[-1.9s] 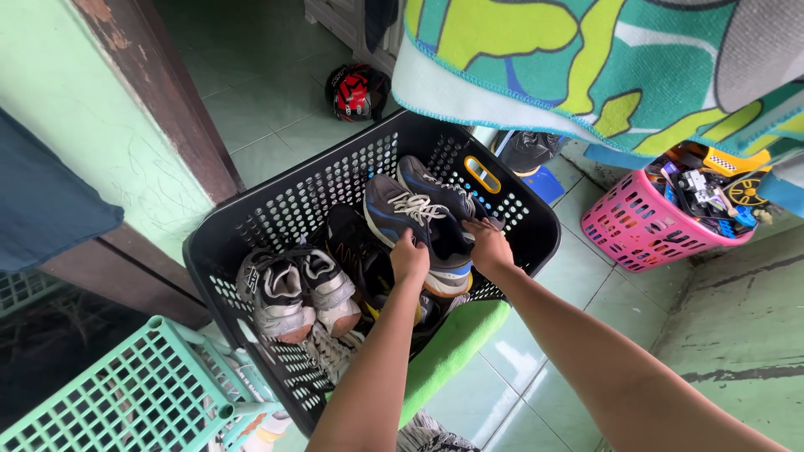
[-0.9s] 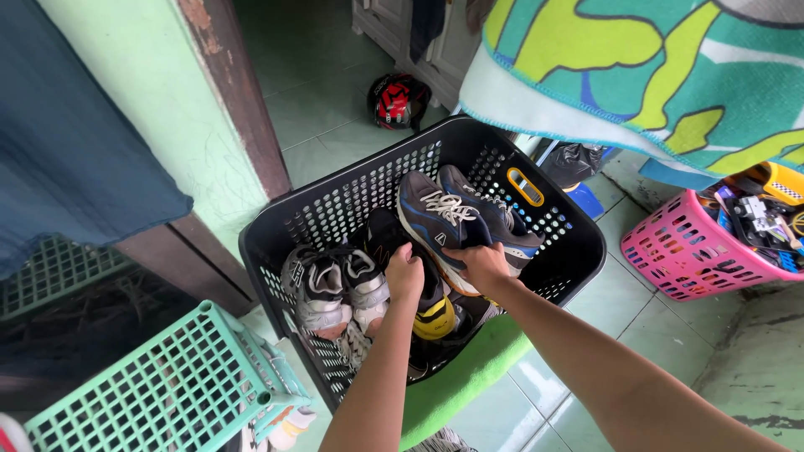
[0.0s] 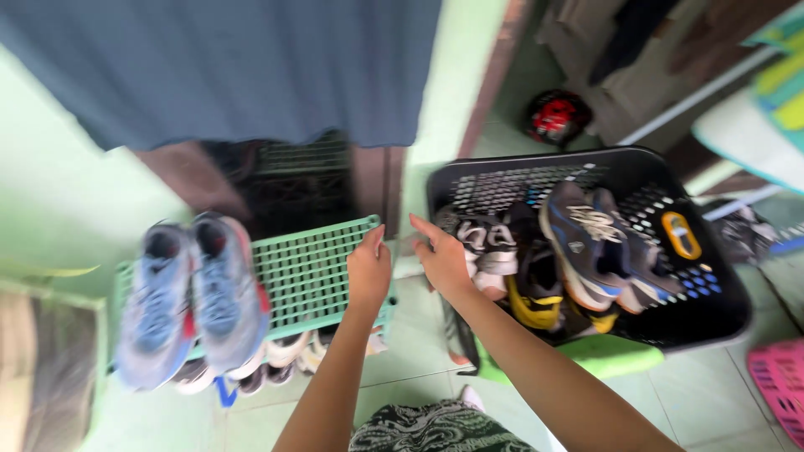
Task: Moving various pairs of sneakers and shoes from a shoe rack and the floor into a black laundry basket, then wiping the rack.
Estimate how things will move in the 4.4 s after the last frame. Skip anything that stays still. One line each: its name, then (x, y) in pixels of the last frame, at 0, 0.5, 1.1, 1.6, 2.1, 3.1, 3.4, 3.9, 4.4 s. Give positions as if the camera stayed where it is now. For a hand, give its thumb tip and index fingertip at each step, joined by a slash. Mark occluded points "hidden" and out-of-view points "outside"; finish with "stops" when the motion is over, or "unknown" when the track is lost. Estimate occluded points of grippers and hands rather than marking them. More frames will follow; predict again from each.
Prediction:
light blue running shoe: (156, 305) (156, 305) (146, 308) (161, 300) (227, 286) (500, 241) (526, 241) (515, 234) (517, 234)
light blue running shoe: (227, 293) (227, 293) (226, 296) (241, 301) (300, 284) (553, 246) (571, 234) (553, 231) (552, 236)
left hand: (382, 245)/(381, 227) (207, 285)/(202, 265) (161, 297)/(160, 265) (188, 285)/(183, 282) (259, 258)/(250, 259) (532, 209)/(517, 211) (547, 201)/(534, 203) (532, 208)/(523, 202) (523, 228)/(523, 197)
right hand: (416, 242)/(413, 212) (252, 285)/(245, 256) (191, 306)/(185, 256) (217, 292)/(204, 276) (275, 267)/(264, 257) (556, 219)/(545, 207) (568, 212)/(559, 204) (560, 213)/(546, 190) (548, 230)/(533, 199)

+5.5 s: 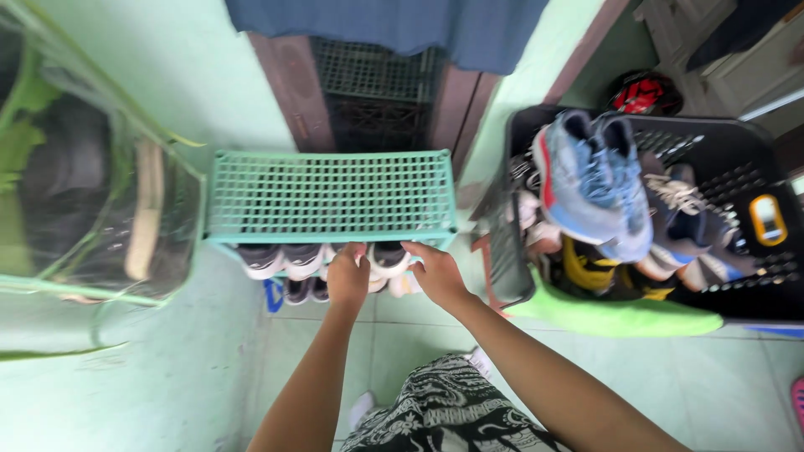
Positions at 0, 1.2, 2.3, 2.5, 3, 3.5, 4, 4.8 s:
black knit sneaker with cream sole: (344, 255) (333, 265) (334, 285) (333, 298) (319, 320) (358, 291) (607, 243) (741, 230)
black knit sneaker with cream sole: (388, 257) (382, 264) (381, 281) (380, 294) (381, 316) (434, 282) (675, 241) (798, 233)
left hand: (363, 257)/(362, 247) (339, 279)/(339, 255) (338, 313)/(344, 304) (337, 328)/(344, 317) (332, 344)/(334, 331) (374, 324)/(378, 313) (575, 298)/(605, 287) (727, 279)/(748, 272)
right hand: (418, 263)/(403, 241) (373, 292)/(373, 253) (380, 319)/(377, 299) (379, 337)/(377, 314) (383, 363)/(381, 331) (440, 349)/(438, 317) (649, 325)/(659, 296) (754, 305)/(776, 281)

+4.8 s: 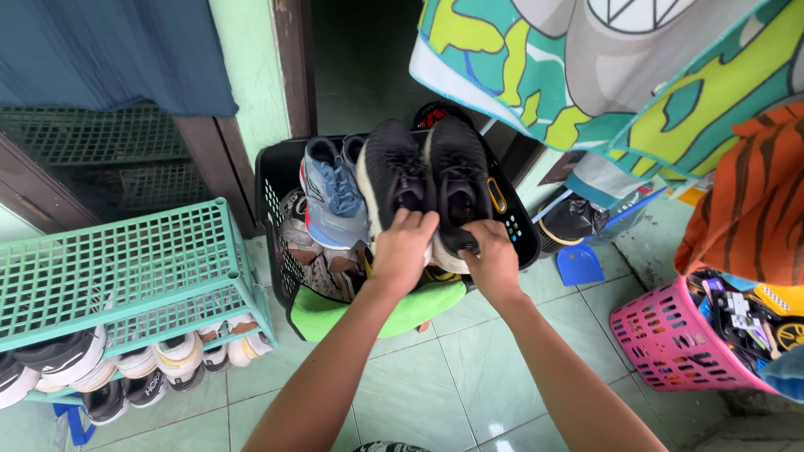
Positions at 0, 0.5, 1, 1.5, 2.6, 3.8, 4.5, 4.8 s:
black knit sneaker with cream sole: (396, 188) (418, 197) (416, 187) (423, 180) (453, 181) stops
black knit sneaker with cream sole: (457, 188) (473, 197) (468, 191) (473, 186) (493, 193) stops
black striped Adidas sneaker: (10, 379) (10, 379) (10, 379) (10, 379) (10, 379) (10, 379) outside outside
black striped Adidas sneaker: (65, 357) (65, 357) (65, 357) (65, 357) (65, 357) (65, 357) (63, 333) (71, 335)
left hand: (423, 235)/(430, 225) (438, 231)/(450, 217) (449, 210)/(453, 202) (457, 205)/(462, 194) (255, 278)/(238, 261) (22, 387)/outside (18, 368)/outside (17, 374)/(11, 361)
right hand: (462, 255)/(463, 230) (482, 245)/(484, 219) (479, 230)/(482, 207) (484, 219)/(481, 196) (290, 287)/(270, 245) (79, 372)/(55, 341) (82, 357)/(58, 315) (78, 358)/(61, 334)

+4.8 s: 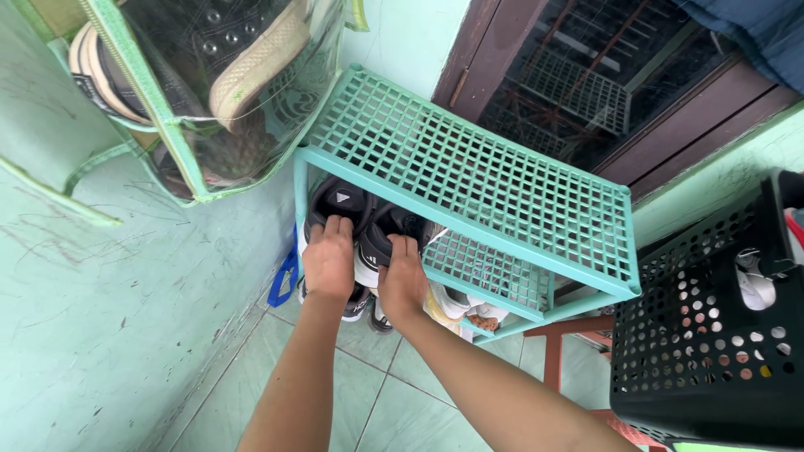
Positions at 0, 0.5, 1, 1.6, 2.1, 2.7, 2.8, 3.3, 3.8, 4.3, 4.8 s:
black striped Adidas sneaker: (334, 216) (330, 262) (327, 414) outside outside outside outside outside outside outside outside
black striped Adidas sneaker: (388, 241) (398, 276) (428, 430) outside outside outside outside outside outside outside outside
left hand: (341, 247)/(347, 232) (321, 326)/(330, 311) outside outside outside outside outside outside outside outside outside
right hand: (384, 270)/(391, 237) (365, 348)/(378, 314) outside outside outside outside outside outside outside outside outside

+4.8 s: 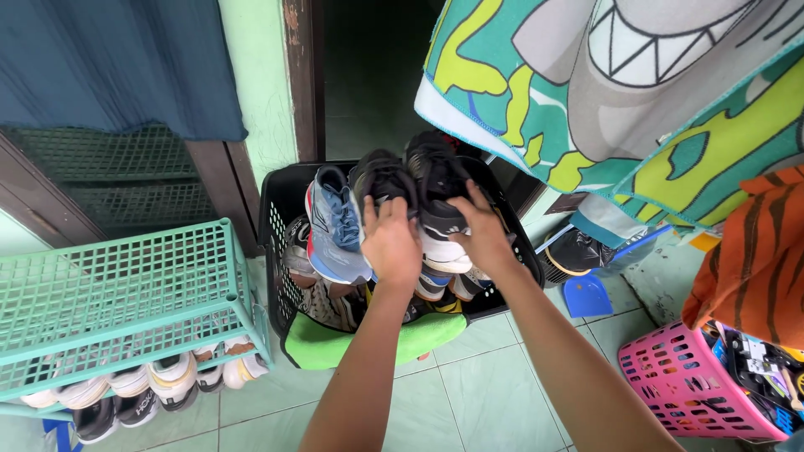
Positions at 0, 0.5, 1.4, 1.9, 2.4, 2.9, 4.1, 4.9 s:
black striped Adidas sneaker: (383, 203) (364, 206) (356, 210) stops
black striped Adidas sneaker: (441, 201) (422, 205) stops
white sneaker with yellow heel: (172, 377) (172, 377) (172, 377) (172, 377) (172, 377) (172, 377) (172, 377) (154, 375)
left hand: (412, 221)/(403, 210) (392, 225)/(381, 204) (291, 290)/(263, 266) (170, 419)/(140, 404) outside outside/(57, 449) (139, 396)/(126, 370) (145, 391)/(136, 361)
right hand: (449, 238)/(448, 204) (425, 232)/(412, 190) (317, 298)/(303, 256) (207, 416)/(180, 374) outside/(117, 443) (144, 442)/(110, 412) (189, 391)/(168, 371) (181, 386)/(152, 380)

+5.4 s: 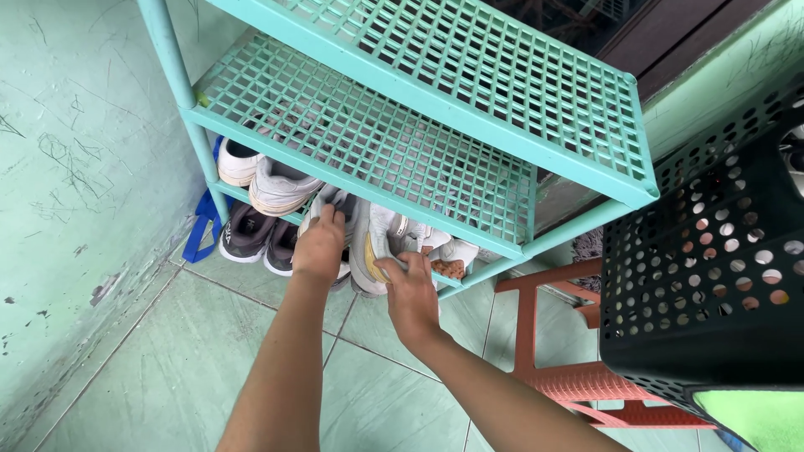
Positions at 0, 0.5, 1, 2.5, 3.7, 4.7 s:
light grey laced sneaker: (327, 218) (291, 265) (249, 385) hidden outside outside
white sneaker with yellow heel: (374, 247) (362, 270) (364, 334) outside outside outside
left hand: (329, 242)/(336, 222) (291, 311)/(293, 301) outside/(231, 445) unknown
right hand: (392, 287)/(376, 264) (377, 356)/(358, 333) outside/(350, 436) unknown

